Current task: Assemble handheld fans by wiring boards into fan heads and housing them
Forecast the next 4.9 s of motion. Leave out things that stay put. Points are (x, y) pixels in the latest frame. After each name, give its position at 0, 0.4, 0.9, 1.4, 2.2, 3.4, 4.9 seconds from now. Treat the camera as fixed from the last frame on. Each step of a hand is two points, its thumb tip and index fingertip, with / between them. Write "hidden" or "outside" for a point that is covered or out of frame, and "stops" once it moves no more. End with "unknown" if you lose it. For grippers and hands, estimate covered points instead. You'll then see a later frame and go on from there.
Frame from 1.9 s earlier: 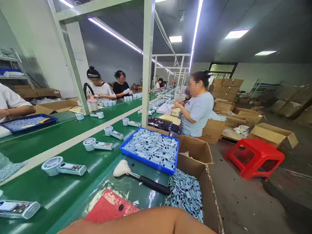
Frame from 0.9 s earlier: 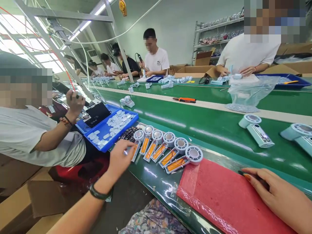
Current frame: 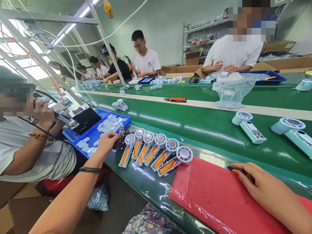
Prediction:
light blue fan housing with orange battery: (175, 161) (175, 161) (175, 161) (197, 171) (215, 181) (206, 179) (199, 183)
narrow black circuit board: (121, 132) (116, 132) (162, 188) (166, 182) (205, 204) (189, 174) (188, 172)
left hand: (120, 136)/(118, 139) (119, 135)/(113, 137) (162, 195)/(158, 198) (171, 192)/(166, 187) (193, 225)/(192, 231) (201, 181)/(196, 176) (195, 175)/(194, 176)
right hand: (235, 170)/(229, 170) (235, 171)/(230, 169) (205, 170)/(204, 148) (207, 171)/(202, 151) (212, 197)/(209, 198) (218, 173)/(214, 171) (200, 170)/(197, 172)

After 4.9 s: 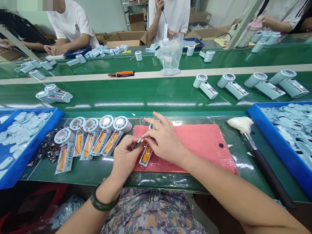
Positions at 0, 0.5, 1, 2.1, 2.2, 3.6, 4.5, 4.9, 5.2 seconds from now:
narrow black circuit board: (136, 144) (132, 142) (133, 146) (134, 139) (131, 139) (139, 140) (140, 141) (138, 141) (135, 142)
left hand: (142, 144)/(143, 145) (142, 141)/(139, 143) (138, 141)/(138, 139) (140, 139)/(136, 132) (140, 139)/(134, 130) (141, 142)/(140, 132) (142, 144)/(142, 135) (141, 144)/(140, 134) (140, 142)/(136, 134)

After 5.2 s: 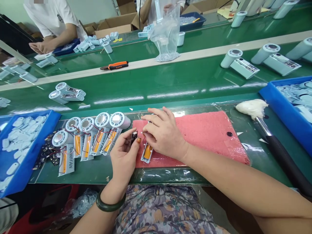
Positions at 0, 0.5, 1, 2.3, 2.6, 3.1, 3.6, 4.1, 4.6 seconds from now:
left hand: (139, 139)/(134, 131) (143, 132)/(135, 130) (140, 137)/(138, 129) (141, 139)/(141, 131) (140, 140)/(142, 132) (140, 140)/(138, 133) (139, 142)/(141, 135) stops

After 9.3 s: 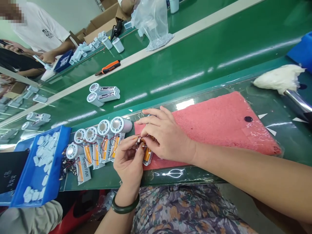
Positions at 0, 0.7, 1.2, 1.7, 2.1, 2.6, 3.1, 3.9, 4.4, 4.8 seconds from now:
light blue fan housing with orange battery: (148, 151) (148, 152) (148, 151) (148, 149) (149, 149) (150, 148) (151, 141) (149, 147) (148, 151) (148, 152)
narrow black circuit board: (137, 143) (139, 142) (139, 143) (139, 139) (141, 138) (141, 138) (137, 139) (135, 140) (135, 142) (136, 138)
left hand: (141, 144)/(136, 140) (142, 145)/(138, 142) (143, 144)/(139, 141) (143, 140)/(137, 137) (144, 139)/(140, 137) (143, 139)/(141, 138) (143, 141)/(134, 129) (138, 143)/(132, 133) (142, 145)/(139, 142) (139, 141)/(139, 142)
right hand: (145, 136)/(144, 140) (146, 135)/(145, 142) (145, 135)/(144, 142) (148, 134)/(145, 137) (148, 133)/(146, 137) (148, 132)/(146, 137) (154, 117)/(143, 120) (148, 132)/(145, 136) (144, 137)/(143, 140) (145, 137)/(143, 141)

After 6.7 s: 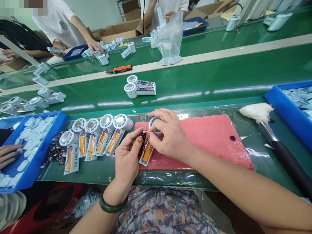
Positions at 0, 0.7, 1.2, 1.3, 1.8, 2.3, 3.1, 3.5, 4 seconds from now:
narrow black circuit board: (142, 140) (142, 136) (140, 137) (140, 137) (141, 138) (142, 134) stops
left hand: (142, 137)/(141, 130) (146, 137)/(144, 130) (144, 134)/(142, 135) (144, 135)/(142, 136) (143, 135)/(140, 131) (146, 137)/(141, 130) stops
right hand: (153, 133)/(152, 136) (151, 132)/(150, 134) (146, 133)/(143, 133) (146, 132)/(143, 134) (149, 132)/(147, 136) (151, 130)/(149, 135) (151, 129)/(149, 135) (152, 128)/(149, 133) (151, 128)/(148, 132)

